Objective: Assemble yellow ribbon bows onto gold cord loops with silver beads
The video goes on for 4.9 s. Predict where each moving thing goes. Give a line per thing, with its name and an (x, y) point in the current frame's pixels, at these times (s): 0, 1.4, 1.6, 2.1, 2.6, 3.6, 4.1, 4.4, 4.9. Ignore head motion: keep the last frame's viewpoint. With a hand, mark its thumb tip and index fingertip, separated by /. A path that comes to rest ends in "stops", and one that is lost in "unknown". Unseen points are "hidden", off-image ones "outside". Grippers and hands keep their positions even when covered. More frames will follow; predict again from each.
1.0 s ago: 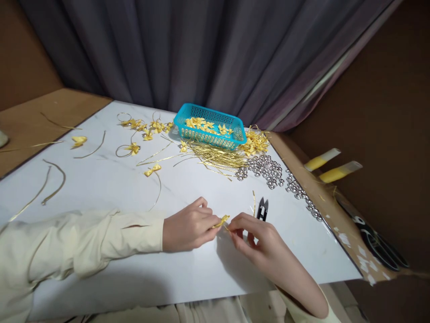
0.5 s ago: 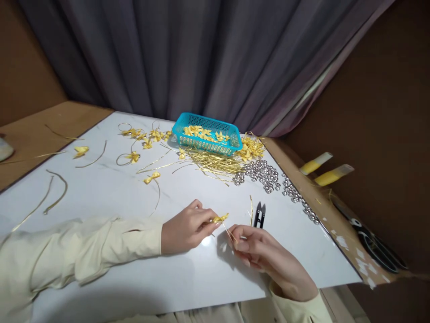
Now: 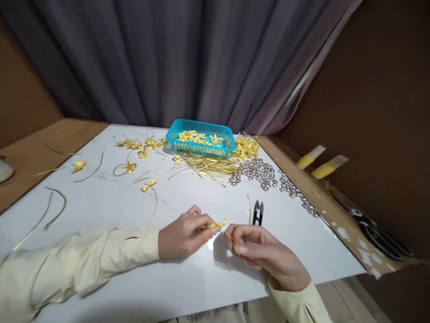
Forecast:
yellow ribbon bow with silver bead: (217, 225) (217, 219) (219, 221) (224, 211) (219, 208) (230, 216) stops
thin gold cord piece: (234, 246) (252, 252) (251, 274) (220, 253) (222, 226) (220, 235) (214, 232) (219, 228) hidden
left hand: (214, 230)/(213, 237) (219, 220)/(218, 227) (221, 222)/(218, 228) (224, 211)/(220, 217) (221, 208)/(218, 212) (231, 219)/(228, 229) (228, 216)/(227, 225) (227, 217)/(228, 226) (229, 220)/(228, 225)
right hand: (238, 248)/(241, 252) (251, 252)/(255, 259) (249, 266)/(251, 274) (239, 254)/(226, 248) (229, 225)/(217, 226) (227, 226)/(223, 232) (224, 235)/(218, 231) (228, 229)/(219, 231) (227, 232)/(219, 232)

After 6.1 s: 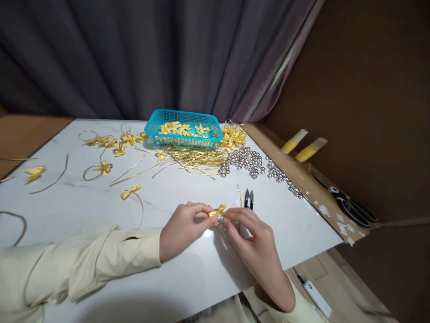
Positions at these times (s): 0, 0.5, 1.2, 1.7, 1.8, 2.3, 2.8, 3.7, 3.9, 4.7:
yellow ribbon bow with silver bead: (218, 212) (218, 215) (216, 217) (218, 224) (218, 224) (219, 225) (220, 225) (220, 225) (221, 226) (223, 228)
left hand: (217, 217)/(218, 219) (215, 220)/(218, 226) (215, 221)/(219, 223) (218, 226)/(218, 234) (218, 228)/(218, 236) (219, 229)/(220, 237) (220, 229)/(219, 238) (219, 229)/(221, 236) (220, 230)/(221, 237) (222, 232)/(221, 242)
right hand: (228, 220)/(222, 221) (225, 218)/(219, 207) (225, 219)/(219, 220) (227, 220)/(221, 224) (228, 220)/(220, 223) (226, 221)/(218, 224) (230, 222)/(222, 226) (230, 224)/(222, 228) (231, 223)/(221, 227) (231, 223)/(223, 234)

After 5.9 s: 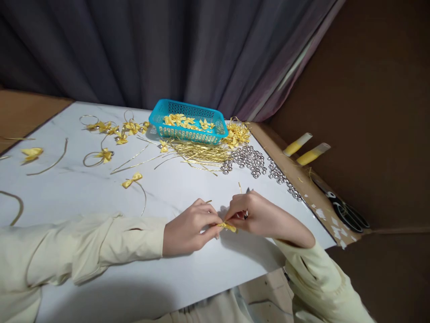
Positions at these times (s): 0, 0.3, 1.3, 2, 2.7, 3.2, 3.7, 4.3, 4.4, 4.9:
yellow ribbon bow with silver bead: (226, 226) (222, 219) (223, 212) (221, 217) (222, 219) (222, 225) (223, 227) (224, 230) (224, 229) (223, 220)
left hand: (222, 227)/(221, 237) (220, 222)/(219, 230) (219, 216)/(218, 223) (220, 221)/(219, 230) (220, 224)/(222, 231) (222, 226)/(221, 235) (221, 229)/(221, 238) (225, 232)/(223, 242) (226, 231)/(223, 241) (222, 223)/(220, 234)
right hand: (231, 221)/(223, 228) (235, 223)/(229, 235) (227, 220)/(227, 226) (231, 216)/(221, 216) (233, 217)/(225, 219) (233, 222)/(226, 228) (232, 223)/(226, 229) (232, 225)/(224, 230) (232, 224)/(224, 229) (236, 228)/(225, 232)

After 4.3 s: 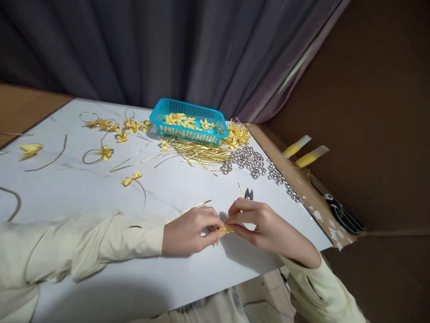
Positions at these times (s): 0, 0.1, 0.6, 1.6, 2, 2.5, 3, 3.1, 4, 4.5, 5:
yellow ribbon bow with silver bead: (224, 230) (224, 229) (222, 220) (225, 215) (224, 212) (223, 209) (221, 210) (221, 210) (222, 218) (221, 220) (223, 229)
thin gold cord piece: hidden hidden hidden (227, 222) (223, 219) (224, 219) (233, 221) (236, 226) hidden hidden hidden
left hand: (225, 231)/(222, 242) (225, 231)/(223, 241) (221, 223)/(219, 233) (221, 218)/(221, 228) (221, 217)/(220, 225) (219, 214)/(220, 220) (218, 213)/(218, 220) (218, 215)/(218, 220) (219, 223)/(219, 233) (221, 224)/(221, 230) (222, 231)/(220, 239)
right hand: (231, 225)/(223, 230) (232, 224)/(224, 229) (236, 228)/(225, 232) (236, 220)/(235, 225) (227, 218)/(231, 222) (229, 220)/(226, 227) (228, 220)/(228, 224) (227, 218)/(226, 221) (229, 214)/(224, 215) (231, 218)/(225, 223) (232, 227)/(228, 236)

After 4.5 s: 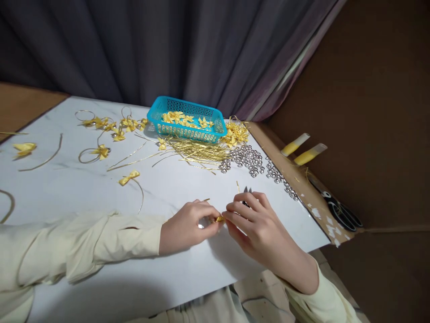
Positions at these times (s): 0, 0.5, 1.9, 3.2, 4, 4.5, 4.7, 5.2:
yellow ribbon bow with silver bead: (220, 219) (221, 228) (229, 238) (225, 224) (223, 224) (222, 213) stops
thin gold cord piece: hidden hidden (229, 238) hidden hidden (221, 221) (221, 219) (220, 214)
left hand: (219, 222)/(220, 228) (220, 229)/(218, 238) (223, 240)/(224, 245) (219, 227)/(222, 230) (220, 227)/(221, 233) (218, 217)/(220, 221) stops
right hand: (229, 217)/(224, 221) (230, 225)/(226, 234) (233, 234)/(230, 241) (234, 222)/(231, 229) (232, 216)/(228, 222) (225, 222)/(221, 228) (225, 215)/(220, 224) (222, 220)/(223, 234)

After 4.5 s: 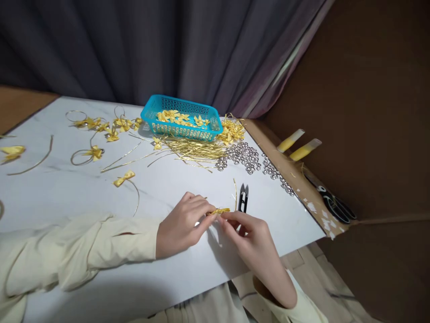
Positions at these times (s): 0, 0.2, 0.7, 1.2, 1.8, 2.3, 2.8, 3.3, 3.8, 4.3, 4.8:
yellow ribbon bow with silver bead: (220, 211) (220, 208) (221, 210) (222, 210) (221, 211) (222, 209) (220, 207) (219, 212) (219, 216) (220, 225) (220, 224)
thin gold cord piece: (219, 219) (219, 216) (218, 211) (223, 214) (218, 208) (224, 213) (220, 214) hidden hidden hidden hidden
left hand: (216, 214)/(218, 218) (216, 214)/(217, 219) (214, 215)/(217, 220) (215, 215)/(217, 220) (216, 217)/(217, 223) (216, 214)/(217, 220) (216, 213)/(217, 217) (218, 216)/(218, 220) (219, 219)/(218, 227) (220, 227)/(220, 234) (219, 226)/(221, 233)
right hand: (223, 220)/(219, 226) (222, 213)/(218, 222) (220, 217)/(221, 232) (226, 218)/(224, 230) (227, 215)/(224, 222) (232, 214)/(229, 222) (224, 217)/(225, 224) (228, 218)/(223, 215) (231, 216)/(221, 214) (229, 220)/(221, 224) (231, 224)/(221, 224)

